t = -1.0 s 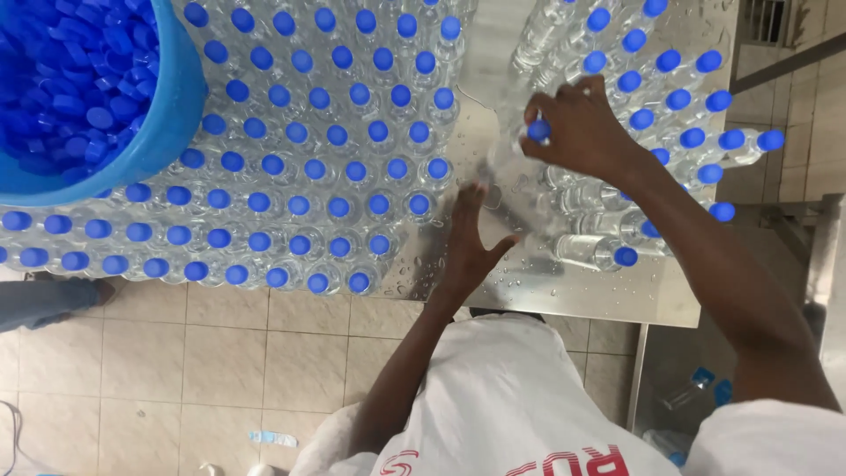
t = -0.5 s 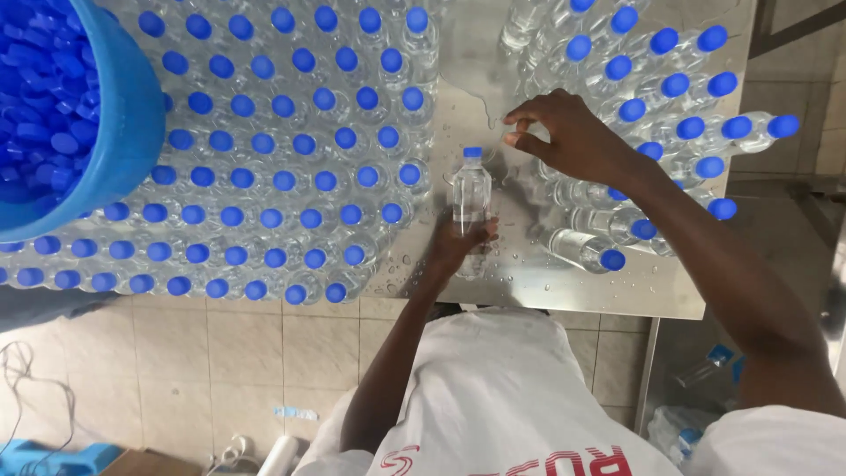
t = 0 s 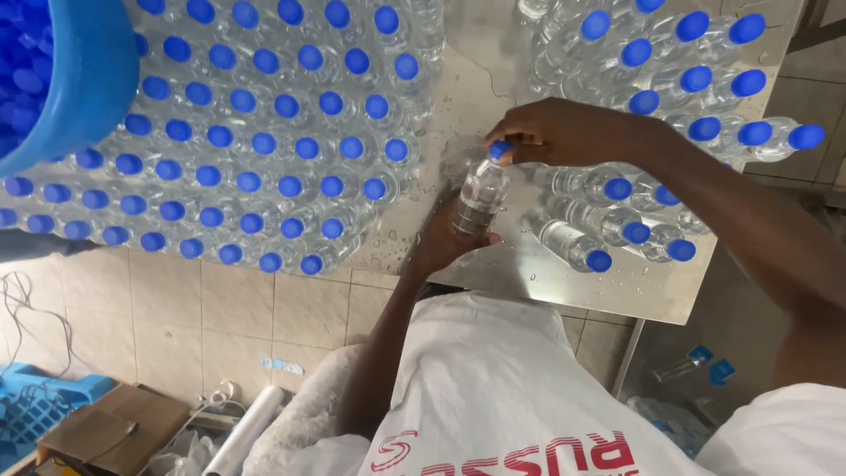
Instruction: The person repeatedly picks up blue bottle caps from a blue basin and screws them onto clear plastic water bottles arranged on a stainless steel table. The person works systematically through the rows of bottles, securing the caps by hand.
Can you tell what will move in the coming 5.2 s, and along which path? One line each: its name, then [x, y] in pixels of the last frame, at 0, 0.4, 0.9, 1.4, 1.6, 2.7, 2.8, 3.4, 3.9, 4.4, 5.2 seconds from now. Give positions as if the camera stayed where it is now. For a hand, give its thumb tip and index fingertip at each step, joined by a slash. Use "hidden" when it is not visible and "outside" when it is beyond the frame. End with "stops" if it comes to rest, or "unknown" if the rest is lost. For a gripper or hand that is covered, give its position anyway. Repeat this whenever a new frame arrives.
clear water bottle with blue cap: [481, 193] [442, 308] [442, 278] [368, 250] [374, 253] stops
clear water bottle with blue cap: [611, 112] [611, 112] [611, 112] [611, 112] [611, 112] [458, 224] [466, 221] [513, 254] [489, 277] [456, 339] [421, 282]
left hand: [501, 238]/[486, 197] [453, 325]/[478, 294] [450, 274]/[438, 231] [406, 235]/[410, 225] [415, 245]/[414, 226] [473, 265]/[468, 216] [471, 269]/[469, 214] [498, 292]/[500, 233] [473, 316]/[494, 259] [444, 365]/[470, 345] [461, 272]/[428, 238]
right hand: [504, 163]/[492, 151] [499, 270]/[511, 228] [488, 215]/[502, 229] [379, 232]/[385, 202] [560, 156]/[582, 129] [498, 191]/[469, 167] [505, 188]/[477, 164] [541, 204]/[595, 217] [547, 247]/[549, 221] [534, 294]/[533, 268] [444, 269]/[441, 242]

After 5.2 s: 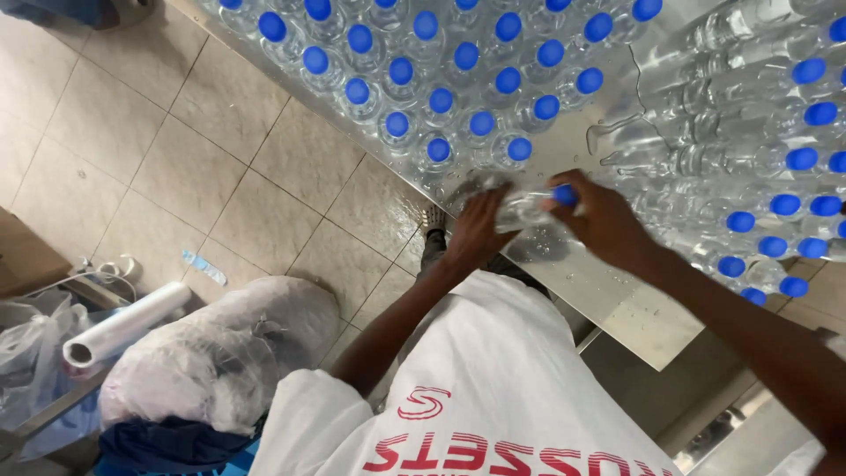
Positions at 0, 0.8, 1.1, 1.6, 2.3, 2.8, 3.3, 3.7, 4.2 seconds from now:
clear water bottle with blue cap: [521, 209] [471, 176] stops
clear water bottle with blue cap: [643, 256] [643, 256] [616, 257] [554, 187] [577, 225] [554, 255] [534, 222] [473, 217] [475, 204]
left hand: [516, 230]/[511, 180] [502, 226]/[504, 214] [579, 295]/[596, 226] [564, 228]/[557, 202] [560, 264]/[574, 229] [536, 286]/[545, 237] [507, 237]/[521, 195] [480, 233]/[455, 203] [516, 243]/[514, 238]
right hand: [545, 208]/[547, 183] [647, 286]/[670, 267] [630, 274]/[642, 252] [650, 180]/[652, 151] [629, 203]/[637, 198] [616, 230]/[616, 266] [567, 217]/[566, 207] [485, 217]/[499, 192] [782, 65]/[831, 33]

